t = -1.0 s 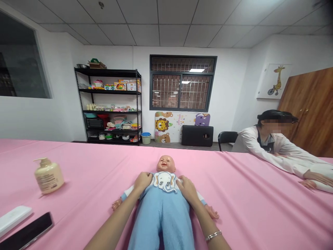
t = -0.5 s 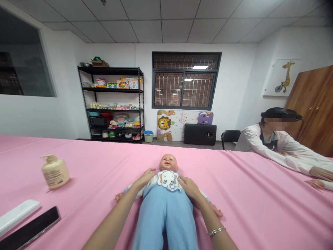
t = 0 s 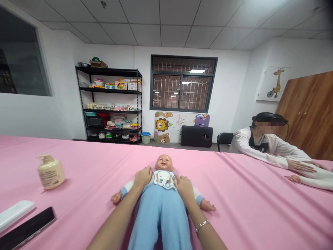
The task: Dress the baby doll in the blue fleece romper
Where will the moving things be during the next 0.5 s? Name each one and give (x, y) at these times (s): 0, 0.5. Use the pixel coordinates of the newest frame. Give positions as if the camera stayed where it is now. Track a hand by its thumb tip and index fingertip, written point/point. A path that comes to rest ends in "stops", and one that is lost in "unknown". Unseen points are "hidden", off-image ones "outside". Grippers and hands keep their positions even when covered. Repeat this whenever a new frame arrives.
left hand: (151, 171)/(152, 172) (139, 195)/(147, 185)
right hand: (175, 180)/(175, 176) (184, 195)/(179, 193)

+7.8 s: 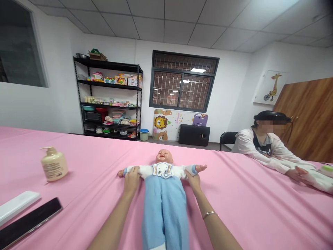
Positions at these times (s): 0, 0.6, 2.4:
left hand: (137, 175)/(140, 170) (147, 178)/(148, 180) (146, 175)/(146, 176)
right hand: (187, 170)/(188, 172) (186, 176)/(188, 182) unknown

